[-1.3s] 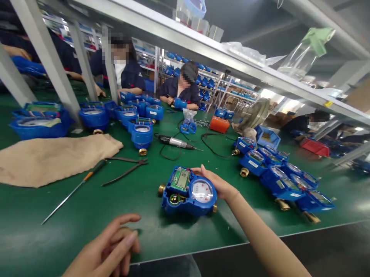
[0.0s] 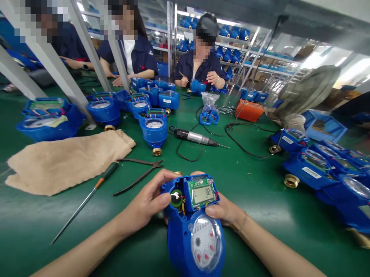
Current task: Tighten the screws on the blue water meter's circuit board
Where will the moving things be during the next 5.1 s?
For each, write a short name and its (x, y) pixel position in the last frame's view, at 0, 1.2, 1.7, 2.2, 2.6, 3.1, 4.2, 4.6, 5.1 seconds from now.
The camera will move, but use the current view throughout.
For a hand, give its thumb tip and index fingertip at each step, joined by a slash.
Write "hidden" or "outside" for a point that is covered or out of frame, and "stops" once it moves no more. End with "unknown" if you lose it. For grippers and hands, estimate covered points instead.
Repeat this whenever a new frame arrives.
left hand: (172, 193)/(180, 182) (168, 183)/(178, 182) (166, 187)/(179, 182) (164, 189)/(177, 184) stops
right hand: (210, 216)/(192, 180) (210, 219)/(192, 181) (213, 224)/(193, 180) (215, 229)/(194, 181) (214, 230)/(194, 179) (216, 228)/(194, 179) (203, 220)/(190, 177) (204, 218)/(191, 177) (205, 215)/(191, 178)

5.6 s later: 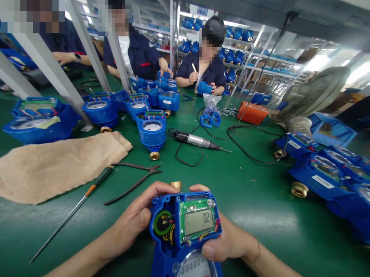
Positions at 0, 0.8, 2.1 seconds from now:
blue water meter with exposed circuit board: (186, 240) (191, 242) (207, 209)
left hand: (150, 206)/(175, 194) (156, 216)/(177, 197) (148, 190)/(145, 165)
right hand: (204, 266)/(191, 192) outside/(196, 197) (220, 188)/(214, 169)

